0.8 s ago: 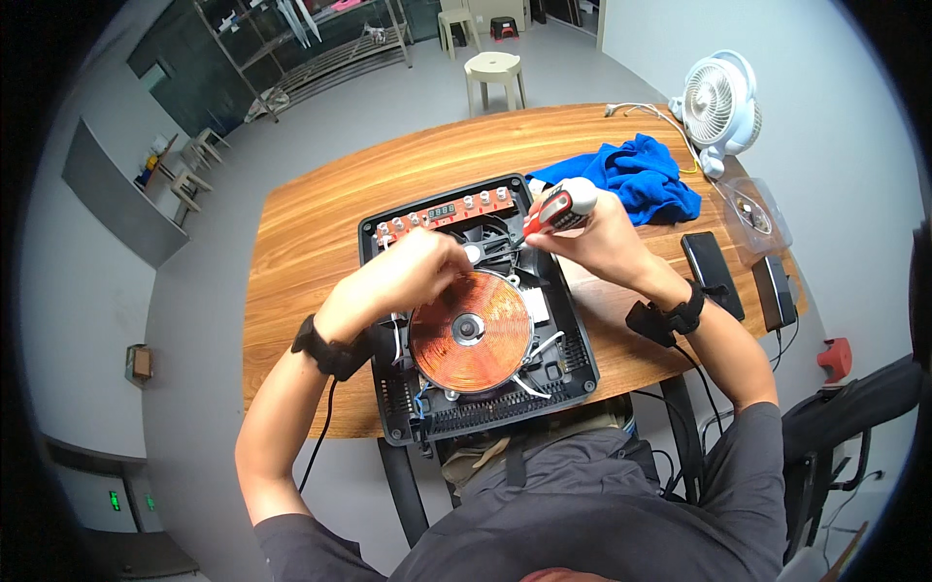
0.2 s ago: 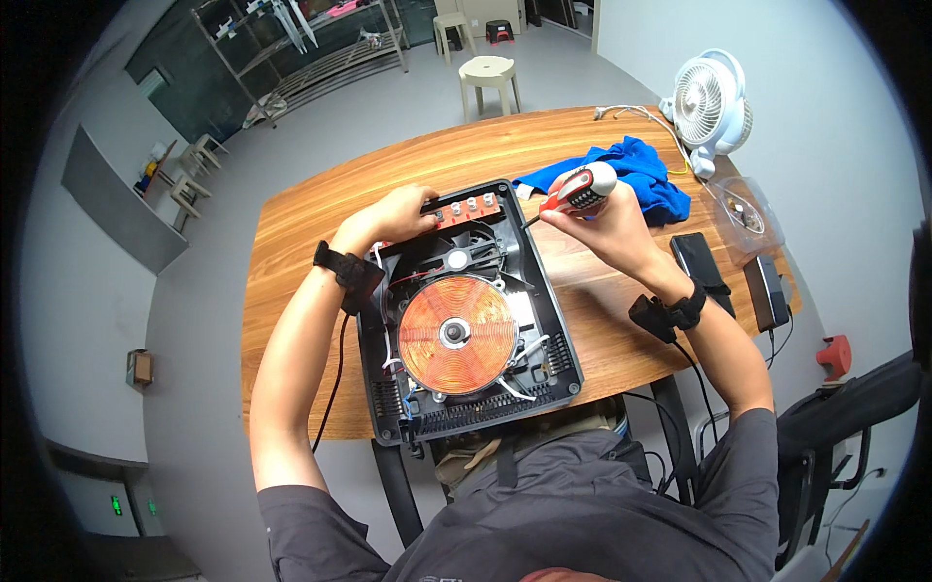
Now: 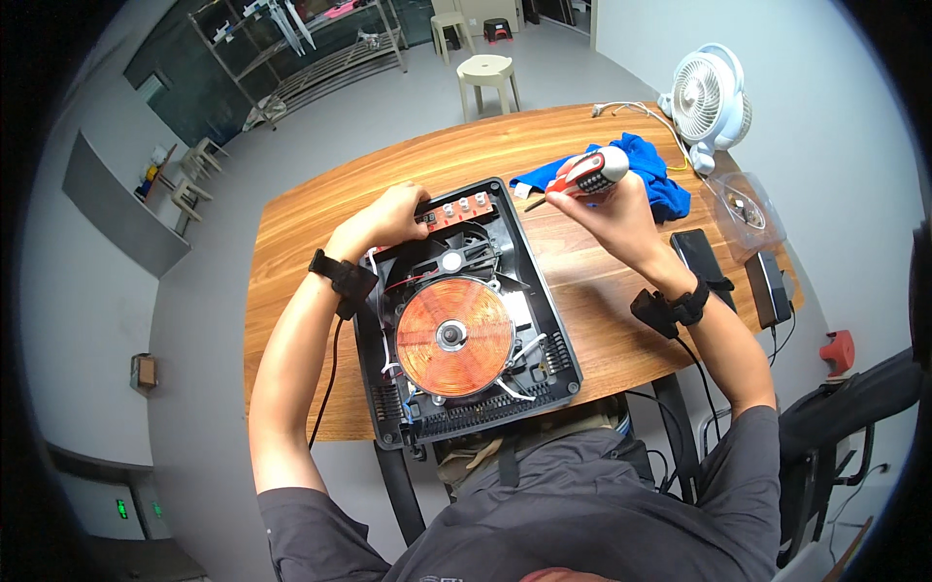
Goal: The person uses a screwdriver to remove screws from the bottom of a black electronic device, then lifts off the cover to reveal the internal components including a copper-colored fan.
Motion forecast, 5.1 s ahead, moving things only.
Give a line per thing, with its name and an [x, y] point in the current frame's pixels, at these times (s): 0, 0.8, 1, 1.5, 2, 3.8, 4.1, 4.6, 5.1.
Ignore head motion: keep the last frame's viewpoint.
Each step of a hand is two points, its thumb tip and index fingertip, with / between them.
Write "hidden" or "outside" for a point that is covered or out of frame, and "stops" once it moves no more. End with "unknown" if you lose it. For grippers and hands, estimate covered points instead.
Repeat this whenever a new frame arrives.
red and white screwdriver: [581, 178] [510, 190] [514, 189] [505, 198] [500, 200] [513, 145] [448, 174] [440, 212] [465, 218]
black induction cooker body with copper coil: [457, 316] [439, 312] [432, 313] [416, 310] [420, 311] [471, 314] stops
small metal screw: hidden hidden hidden [488, 270] [488, 269] [463, 237] [422, 256] hidden hidden
left hand: [422, 227]/[427, 198] [377, 214]/[378, 183] [371, 217]/[372, 184] [363, 214]/[367, 189] [365, 213]/[368, 187] [457, 247]/[467, 210] [421, 264]/[422, 261] [319, 327]/[318, 321] [316, 342]/[313, 334]
right hand: [552, 198]/[565, 184] [491, 216]/[504, 206] [494, 212]/[505, 204] [488, 222]/[502, 214] [483, 223]/[499, 214] [489, 175]/[502, 166] [425, 209]/[438, 195] [419, 245]/[433, 235] [444, 251]/[457, 240]

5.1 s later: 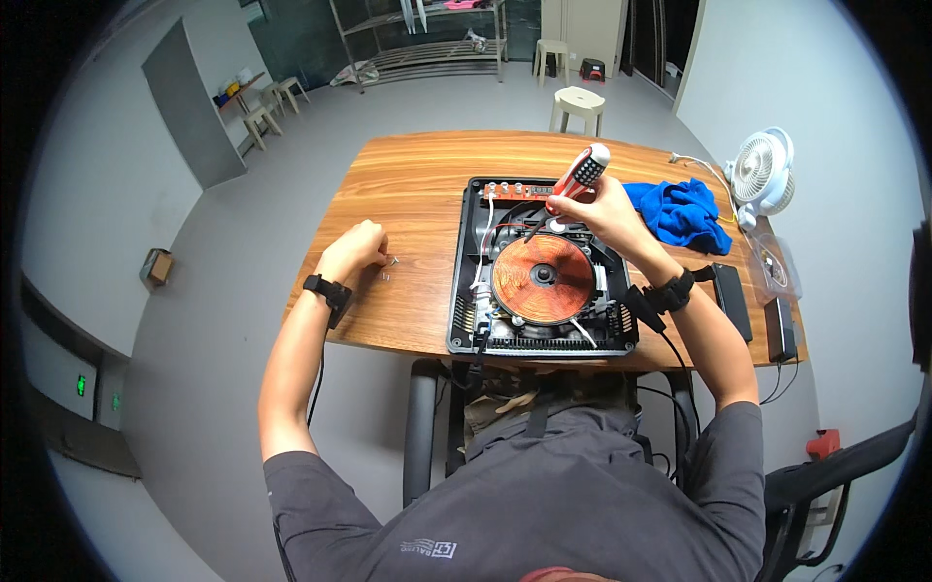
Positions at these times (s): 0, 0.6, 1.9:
red and white screwdriver: [574, 182] [591, 182] [600, 200]
left hand: [381, 263]/[381, 255] [397, 241]/[396, 237] [387, 266]/[389, 263]
right hand: [553, 199]/[559, 199] [566, 198]/[573, 196] [574, 221]/[584, 212]

